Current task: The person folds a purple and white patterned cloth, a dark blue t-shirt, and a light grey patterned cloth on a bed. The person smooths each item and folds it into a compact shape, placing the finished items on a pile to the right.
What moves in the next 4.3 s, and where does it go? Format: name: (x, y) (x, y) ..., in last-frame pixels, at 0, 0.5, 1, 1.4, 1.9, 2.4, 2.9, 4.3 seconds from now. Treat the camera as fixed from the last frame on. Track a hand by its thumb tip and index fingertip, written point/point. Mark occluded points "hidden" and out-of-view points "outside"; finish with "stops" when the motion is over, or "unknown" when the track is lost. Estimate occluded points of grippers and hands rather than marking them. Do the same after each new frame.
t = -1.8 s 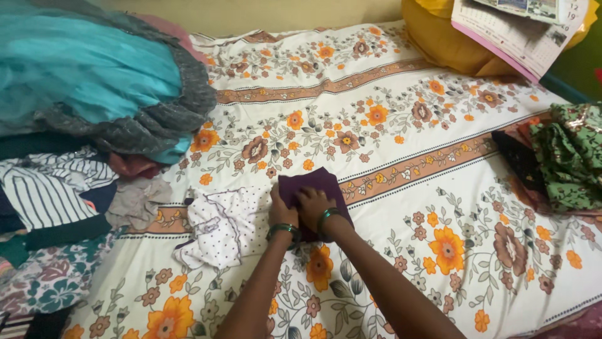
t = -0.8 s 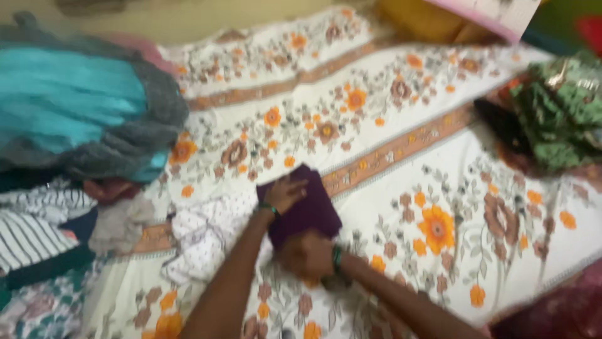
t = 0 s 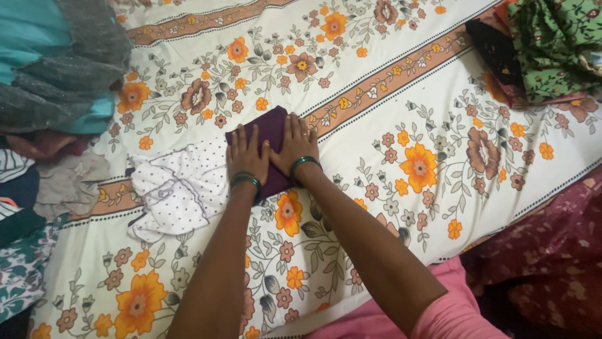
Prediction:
purple and white dotted garment: (230, 171) (234, 169) (202, 158) (165, 178) (159, 179) (174, 181) (172, 182) (256, 180)
left hand: (267, 143)/(254, 125) (272, 177)/(246, 148) (163, 137)/(183, 136) (145, 174)/(125, 169) (126, 186)/(101, 155) (187, 160)/(182, 143) (163, 158)/(164, 148) (235, 187)/(194, 155)
right hand: (266, 145)/(290, 115) (287, 151)/(303, 134) (186, 156)/(196, 139) (157, 184)/(157, 154) (147, 205)/(143, 174) (162, 228)/(156, 204) (213, 172)/(238, 153) (273, 165)/(291, 130)

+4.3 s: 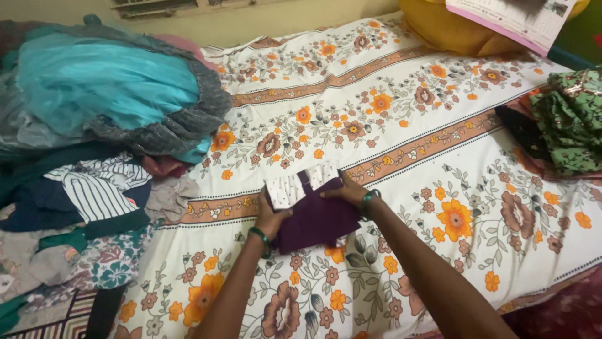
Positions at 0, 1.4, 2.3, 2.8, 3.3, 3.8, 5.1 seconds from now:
purple and white dotted garment: (309, 209) (305, 205) (313, 212) (312, 219) (304, 217) (306, 219) (307, 222)
left hand: (292, 212)/(265, 184) (291, 173)/(294, 163) (290, 205)/(275, 188) (301, 223)/(288, 204) (301, 190)/(292, 173) (289, 204)/(276, 190) (247, 224)/(241, 218)
right hand: (325, 196)/(340, 174) (293, 176)/(298, 167) (346, 191)/(360, 178) (326, 217)/(339, 197) (308, 191)/(317, 168) (319, 199)/(330, 184) (338, 255)/(319, 231)

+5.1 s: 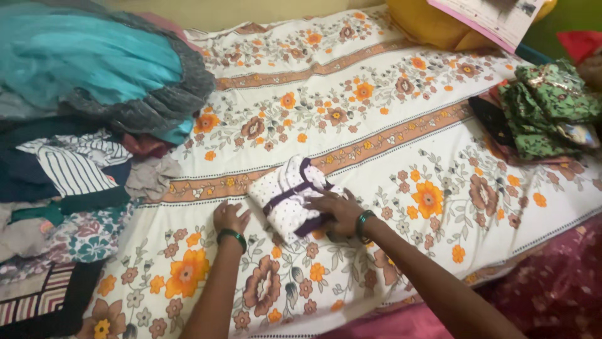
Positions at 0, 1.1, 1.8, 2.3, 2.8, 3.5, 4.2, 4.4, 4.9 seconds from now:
purple and white dotted garment: (292, 198) (300, 192) (297, 196) (302, 192) (301, 194) (302, 188) (485, 146) (485, 145) (592, 62)
left hand: (233, 203)/(227, 198) (311, 225)/(299, 193) (274, 197)/(263, 195) (276, 170)/(273, 163) (301, 182)/(287, 168) (276, 172)/(268, 168) (459, 157)/(434, 144) (461, 160)/(423, 154) (534, 85)/(505, 74)
right hand: (321, 229)/(303, 207) (314, 183)/(311, 169) (309, 200)/(334, 188) (316, 170)/(327, 153) (303, 188)/(302, 170) (319, 186)/(322, 193) (500, 148)/(516, 136) (500, 151)/(513, 135) (600, 76)/outside

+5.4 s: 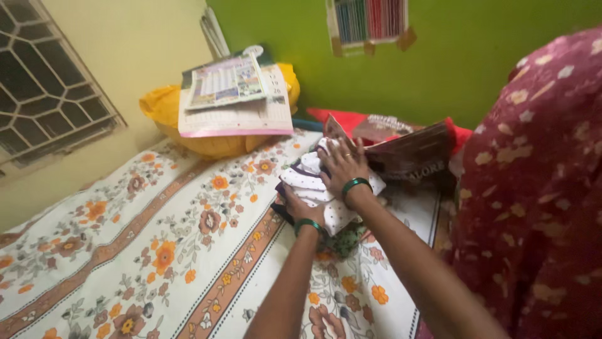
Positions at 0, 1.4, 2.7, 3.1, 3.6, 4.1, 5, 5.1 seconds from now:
purple and white dotted garment: (327, 186) (258, 291) stops
left hand: (322, 203)/(284, 185) (168, 320)/(172, 311) unknown
right hand: (321, 173)/(320, 148) outside outside outside outside (60, 282)/(89, 264) outside outside

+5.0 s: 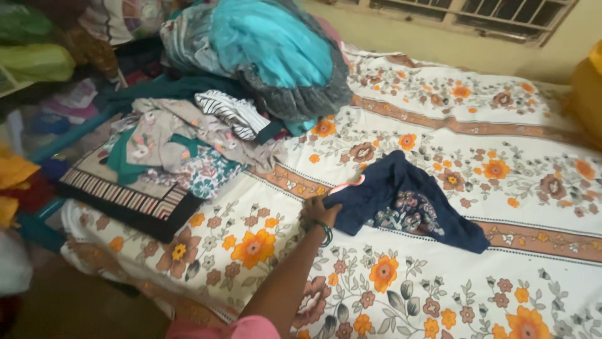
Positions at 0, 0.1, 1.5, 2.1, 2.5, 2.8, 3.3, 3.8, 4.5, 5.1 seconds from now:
dark blue t-shirt: (400, 200) (403, 198) (397, 211) (396, 224) (388, 223) (384, 214) (437, 131) (362, 204) (369, 211) (378, 245)
left hand: (341, 208)/(324, 194) (341, 208)/(326, 192) (338, 220)/(323, 209) (330, 237)/(319, 238) (330, 227)/(320, 226) (328, 225)/(319, 227) (386, 68)/(379, 70) (304, 196)/(298, 195) (303, 228)/(290, 216) (302, 228)/(299, 223)
right hand: (389, 256)/(376, 241) (389, 282)/(375, 263) outside (523, 205)/(527, 188) (381, 194)/(385, 181) (357, 233)/(362, 227) (520, 88)/(519, 91) (435, 239)/(459, 229) (457, 253)/(458, 250) (462, 283)/(477, 268)

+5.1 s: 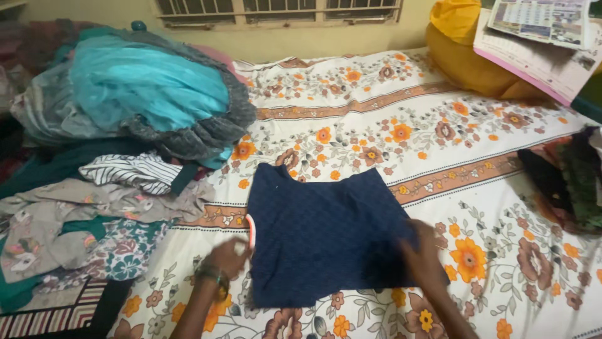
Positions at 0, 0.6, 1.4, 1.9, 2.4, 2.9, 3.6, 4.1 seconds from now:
dark blue t-shirt: (325, 237) (332, 234) (340, 244) (337, 240) (336, 236) (330, 236) (332, 240) (331, 246)
left hand: (249, 252)/(245, 249) (259, 204)/(244, 186) (270, 203)/(275, 181) (280, 213)/(272, 183) (257, 235)/(268, 217) (252, 233)/(266, 219) (310, 225)/(298, 209) (320, 222)/(312, 201)
right hand: (401, 241)/(408, 223) (290, 212)/(292, 204) (269, 207)/(276, 186) (255, 262)/(253, 244) (279, 327)/(272, 289) (304, 231)/(292, 269) (358, 220)/(371, 200) (353, 205)/(363, 187)

